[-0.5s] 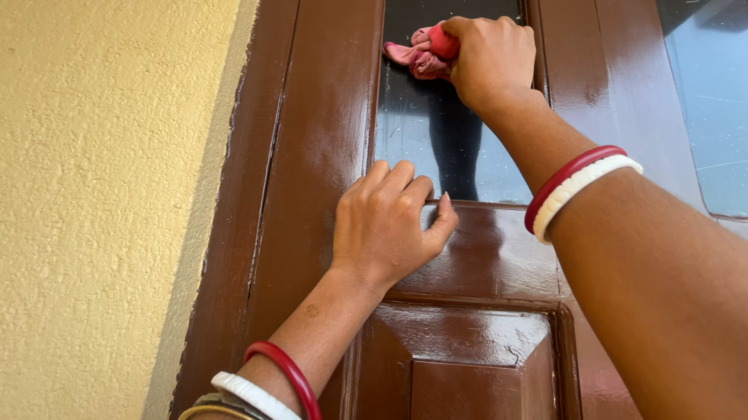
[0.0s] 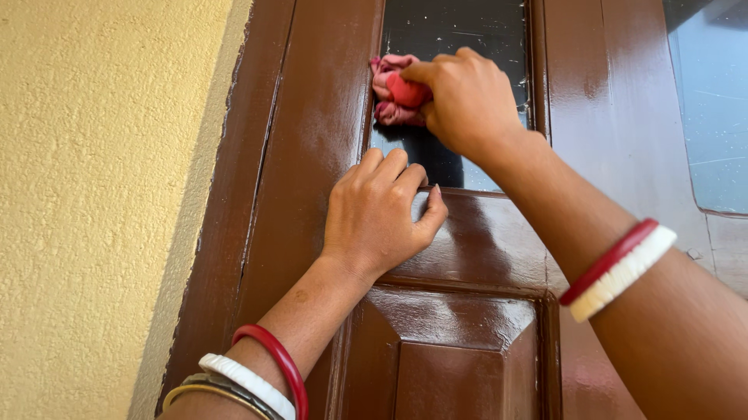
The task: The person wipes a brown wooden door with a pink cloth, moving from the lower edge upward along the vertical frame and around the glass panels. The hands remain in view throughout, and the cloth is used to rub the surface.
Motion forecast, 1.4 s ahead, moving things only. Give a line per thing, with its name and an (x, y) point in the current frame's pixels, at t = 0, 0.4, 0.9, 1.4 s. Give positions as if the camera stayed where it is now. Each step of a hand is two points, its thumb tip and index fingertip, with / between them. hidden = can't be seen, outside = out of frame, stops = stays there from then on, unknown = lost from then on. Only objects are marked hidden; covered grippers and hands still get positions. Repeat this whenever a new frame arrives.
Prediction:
pink cloth: (400, 90) (411, 148) (466, 138) (481, 54)
right hand: (411, 107)/(411, 76) (439, 171)/(436, 153) (497, 162)/(494, 130) (504, 76)/(509, 47)

